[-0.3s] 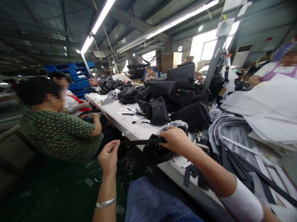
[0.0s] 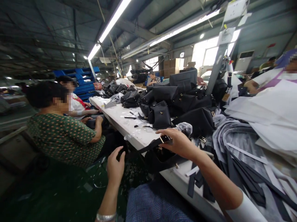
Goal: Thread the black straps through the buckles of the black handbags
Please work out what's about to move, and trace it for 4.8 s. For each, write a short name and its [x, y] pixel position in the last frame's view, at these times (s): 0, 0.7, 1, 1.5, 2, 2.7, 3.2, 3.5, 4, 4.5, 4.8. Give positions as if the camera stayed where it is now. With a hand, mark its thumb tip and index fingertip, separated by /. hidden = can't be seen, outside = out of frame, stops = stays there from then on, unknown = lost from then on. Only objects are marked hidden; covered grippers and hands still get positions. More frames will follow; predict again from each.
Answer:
black handbag with gold buckles: [166, 155] [170, 157] [171, 159] [171, 160] [173, 158] [172, 157] [174, 157] [175, 159] [173, 161] [179, 153] [176, 150]
black strap in plastic sleeve: [181, 128] [189, 125] [188, 124] [188, 124] [188, 123] [190, 124] [190, 126] [190, 126] [188, 129] [184, 126] [181, 125]
left hand: [126, 149]/[124, 146] [163, 142]/[167, 136] [164, 142]/[167, 138] [165, 143]/[167, 140] [167, 143]/[169, 140] [167, 139]/[166, 142] [170, 142]/[169, 144] [170, 144]/[169, 144] [169, 144]/[166, 138] [165, 141]/[168, 140] [156, 144]/[163, 142]
right hand: [160, 144]/[156, 134] [172, 135]/[163, 136] [173, 129]/[166, 129] [174, 129]/[167, 130] [173, 130]/[166, 131] [183, 131]/[172, 127] [179, 134]/[170, 132] [187, 129]/[176, 127] [175, 138]/[168, 134] [156, 154]/[151, 150] [157, 147]/[155, 154]

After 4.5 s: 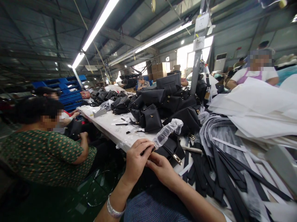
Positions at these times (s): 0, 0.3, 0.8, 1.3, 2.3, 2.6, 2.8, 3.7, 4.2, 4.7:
black handbag with gold buckles: [166, 155] [164, 153] [164, 152] [160, 158] outside outside [159, 218] [159, 212] outside outside
black strap in plastic sleeve: [169, 129] [166, 127] [165, 128] [162, 132] [106, 172] [109, 184] [124, 179] [118, 219] outside outside
left hand: [152, 146]/[155, 144] [144, 150]/[151, 147] [142, 157]/[142, 149] [145, 168]/[144, 150] [139, 196]/[135, 195] [139, 183]/[138, 193] [151, 185]/[150, 191] [158, 212]/[156, 204] outside outside
right hand: [144, 161]/[140, 156] [145, 153]/[145, 160] [148, 152]/[146, 149] [150, 177]/[147, 167] [140, 198]/[137, 197] [157, 197]/[156, 197] [162, 213]/[163, 205] [168, 214]/[169, 214] outside outside

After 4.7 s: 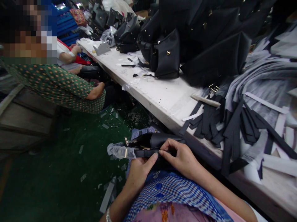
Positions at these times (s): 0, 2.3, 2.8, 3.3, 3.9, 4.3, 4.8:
black handbag with gold buckles: [157, 149] hidden [151, 147] [159, 148] [157, 146] stops
white-handled hand tool: [206, 101] hidden [178, 141] [187, 153] [181, 153] [178, 155] [181, 158]

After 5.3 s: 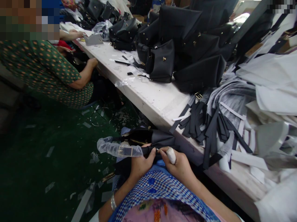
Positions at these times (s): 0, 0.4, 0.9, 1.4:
black strap in plastic sleeve: [117, 148] [119, 148] [113, 139] [114, 135]
white-handled hand tool: [170, 155] [171, 152] [180, 145] [181, 142]
left hand: [154, 149]/[152, 146] [153, 150]/[153, 146] [148, 142]/[149, 139] [149, 141]/[148, 135]
right hand: [162, 154]/[159, 155] [160, 150]/[157, 153] [166, 142]/[161, 145] [169, 140]/[166, 136]

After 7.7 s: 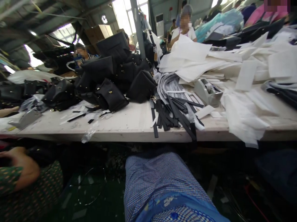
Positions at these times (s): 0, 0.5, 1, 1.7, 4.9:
white-handled hand tool: hidden hidden [234, 221] [212, 114] [217, 110]

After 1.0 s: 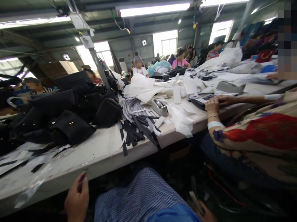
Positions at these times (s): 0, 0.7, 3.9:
white-handled hand tool: [197, 202] [164, 122] [164, 118]
left hand: [87, 178]/[87, 172] [115, 139]/[115, 138] [101, 137]/[105, 137]
right hand: [191, 188]/[190, 186] [167, 124]/[164, 121] [160, 120]/[164, 118]

